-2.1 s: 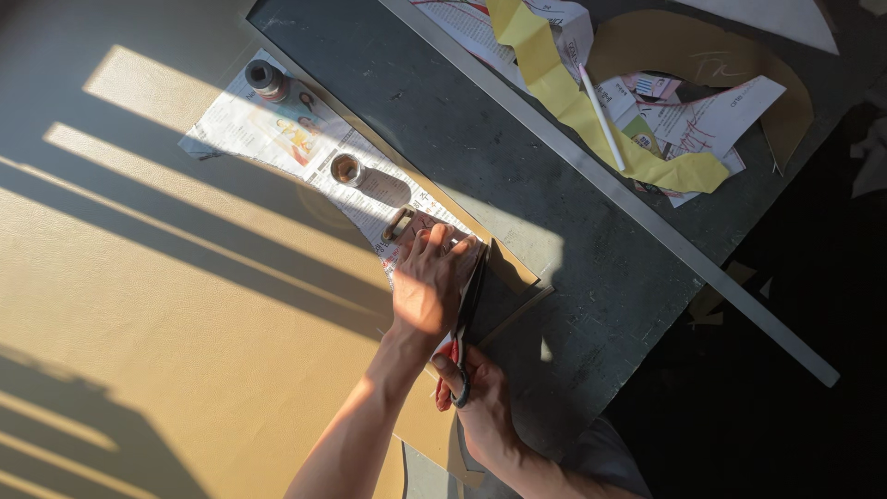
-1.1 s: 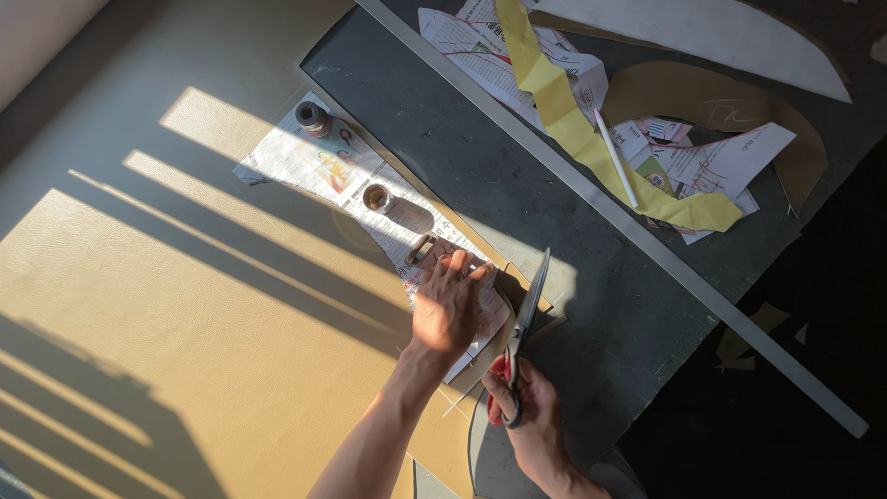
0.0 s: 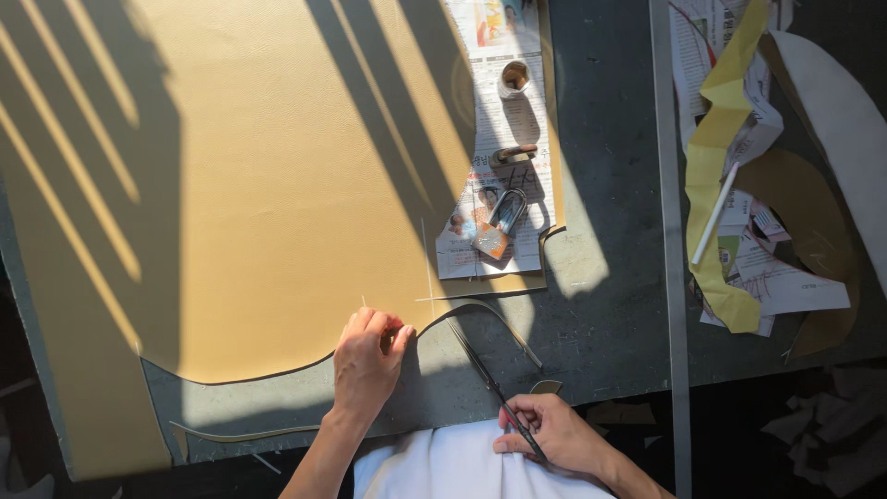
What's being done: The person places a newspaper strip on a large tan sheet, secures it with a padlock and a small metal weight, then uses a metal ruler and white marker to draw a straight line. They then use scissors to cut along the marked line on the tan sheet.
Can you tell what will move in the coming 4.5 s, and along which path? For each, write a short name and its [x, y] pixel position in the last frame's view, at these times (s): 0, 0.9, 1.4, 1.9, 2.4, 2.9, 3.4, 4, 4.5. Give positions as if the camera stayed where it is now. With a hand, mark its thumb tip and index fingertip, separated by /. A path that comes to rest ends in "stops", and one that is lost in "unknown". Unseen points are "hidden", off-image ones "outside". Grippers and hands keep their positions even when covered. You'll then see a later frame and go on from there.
red-handled scissors: [500, 398] [458, 369] [457, 368] [455, 357] [454, 347] [448, 319] [438, 322] [409, 319] [410, 319]
large tan sheet: [263, 125] [290, 155] [290, 145] [284, 136] [280, 137] [245, 108] [247, 108] [277, 112] [284, 114]
left hand: [408, 330]/[397, 329] [406, 332]/[399, 332] [414, 343]/[401, 330] [419, 352]/[402, 335] [419, 364]/[404, 346] [402, 352]/[397, 343] [331, 275]/[324, 267] [344, 276]/[336, 271] [344, 278]/[338, 270]
right hand: [494, 447]/[504, 435] [426, 426]/[445, 408] [427, 423]/[442, 410] [424, 406]/[441, 394] [422, 389]/[437, 378] [425, 370]/[441, 359] [411, 367]/[427, 361] [365, 348]/[376, 349] [363, 343]/[379, 348]

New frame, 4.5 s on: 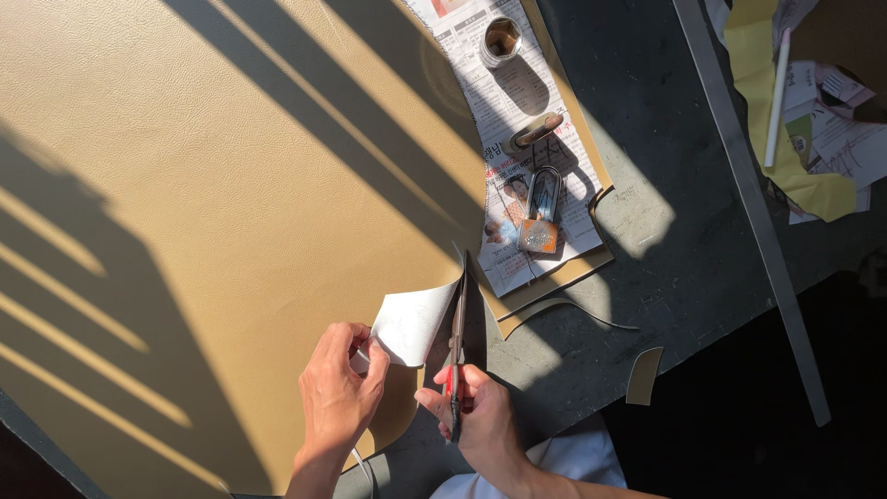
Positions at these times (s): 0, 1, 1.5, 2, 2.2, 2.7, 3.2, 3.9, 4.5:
red-handled scissors: [456, 349] [449, 347] [451, 334] [452, 323] [454, 315] [460, 302] [465, 286] [467, 270] [476, 245]
large tan sheet: [236, 194] [235, 194] [228, 190] [221, 192] [220, 191] [218, 199] [214, 202] [219, 200] [222, 199]
right hand: [420, 395]/[437, 390] [413, 388]/[426, 391] [413, 374]/[427, 376] [416, 367]/[430, 369] [421, 358]/[434, 358] [424, 349]/[438, 349] [435, 332]/[447, 330] [443, 316]/[450, 317] [456, 296]/[463, 293]

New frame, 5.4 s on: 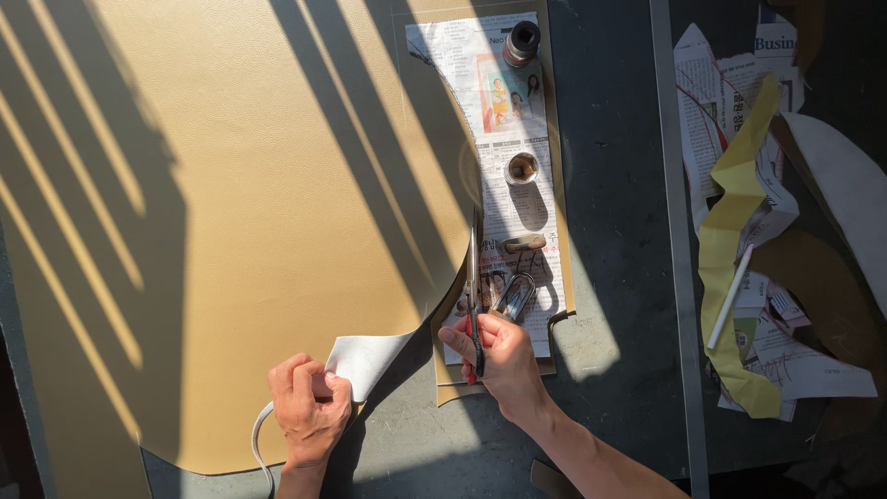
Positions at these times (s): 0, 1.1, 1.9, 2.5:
red-handled scissors: [474, 298] [480, 260] [477, 239] [471, 235]
large tan sheet: [263, 215] [256, 213] [242, 146] [242, 146]
silver metal socket weight: [521, 169] [521, 169] [518, 137] [540, 87]
left hand: [330, 376]/[321, 368] [330, 368]/[320, 361] [519, 155]/[534, 104] [546, 29]/outside
right hand: [448, 334]/[453, 339] [460, 292]/[458, 300] [456, 272]/[460, 281] [452, 282]/[463, 279]

